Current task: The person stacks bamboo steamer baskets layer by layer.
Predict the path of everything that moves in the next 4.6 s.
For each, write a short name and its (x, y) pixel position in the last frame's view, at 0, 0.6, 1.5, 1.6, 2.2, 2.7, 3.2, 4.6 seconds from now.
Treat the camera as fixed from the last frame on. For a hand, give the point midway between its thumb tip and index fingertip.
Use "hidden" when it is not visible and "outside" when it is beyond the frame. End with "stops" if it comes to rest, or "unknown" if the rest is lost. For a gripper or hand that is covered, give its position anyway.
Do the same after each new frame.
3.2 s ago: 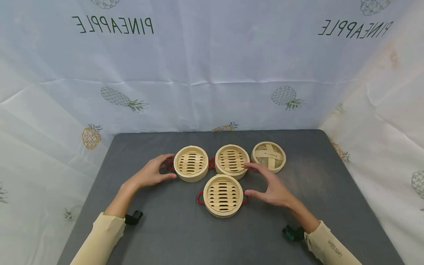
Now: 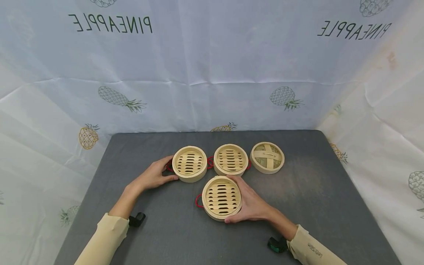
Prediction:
bamboo steamer basket with red handles: (221, 198) (221, 192) (217, 180) (217, 179) (217, 175) (215, 174) (214, 171) (206, 166)
right hand: (225, 198) (225, 192) (221, 180) (221, 179) (221, 175) (219, 174) (218, 171) (210, 165)

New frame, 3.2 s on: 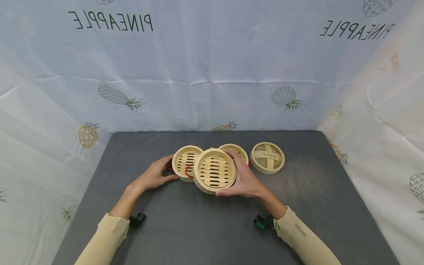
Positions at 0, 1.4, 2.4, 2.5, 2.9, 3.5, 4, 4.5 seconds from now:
bamboo steamer basket with red handles: (215, 171) (206, 166) (199, 162) (199, 161) (197, 159) (194, 158) stops
right hand: (218, 171) (210, 165) (203, 161) (203, 160) (201, 158) (197, 157) (195, 155) (193, 154)

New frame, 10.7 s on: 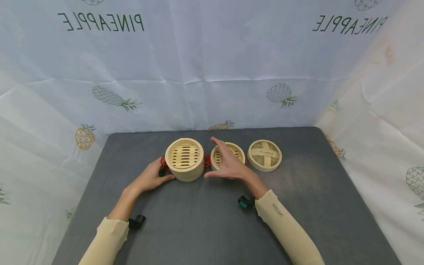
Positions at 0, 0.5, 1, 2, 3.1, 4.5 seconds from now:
right hand: (207, 155) (217, 155) (224, 154) (226, 158) (227, 159) (231, 165)

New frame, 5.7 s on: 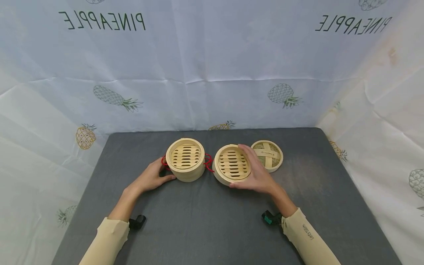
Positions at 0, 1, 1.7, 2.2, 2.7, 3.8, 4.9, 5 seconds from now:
bamboo steamer basket with red handles: (233, 165) (230, 160) (227, 155) (225, 154) (224, 154) (217, 153) (208, 150) (206, 150)
right hand: (235, 166) (232, 160) (229, 155) (227, 155) (226, 154) (218, 154) (209, 150) (207, 150)

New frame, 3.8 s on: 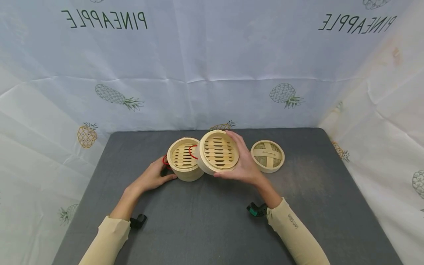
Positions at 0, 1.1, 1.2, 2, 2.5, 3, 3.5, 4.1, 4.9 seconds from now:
bamboo steamer basket with red handles: (218, 152) (209, 149) (207, 149) (201, 149) (196, 148) (194, 148) (189, 148) (186, 148) (183, 149)
right hand: (219, 153) (210, 150) (208, 150) (202, 148) (198, 147) (196, 146) (191, 149) (187, 147) (184, 148)

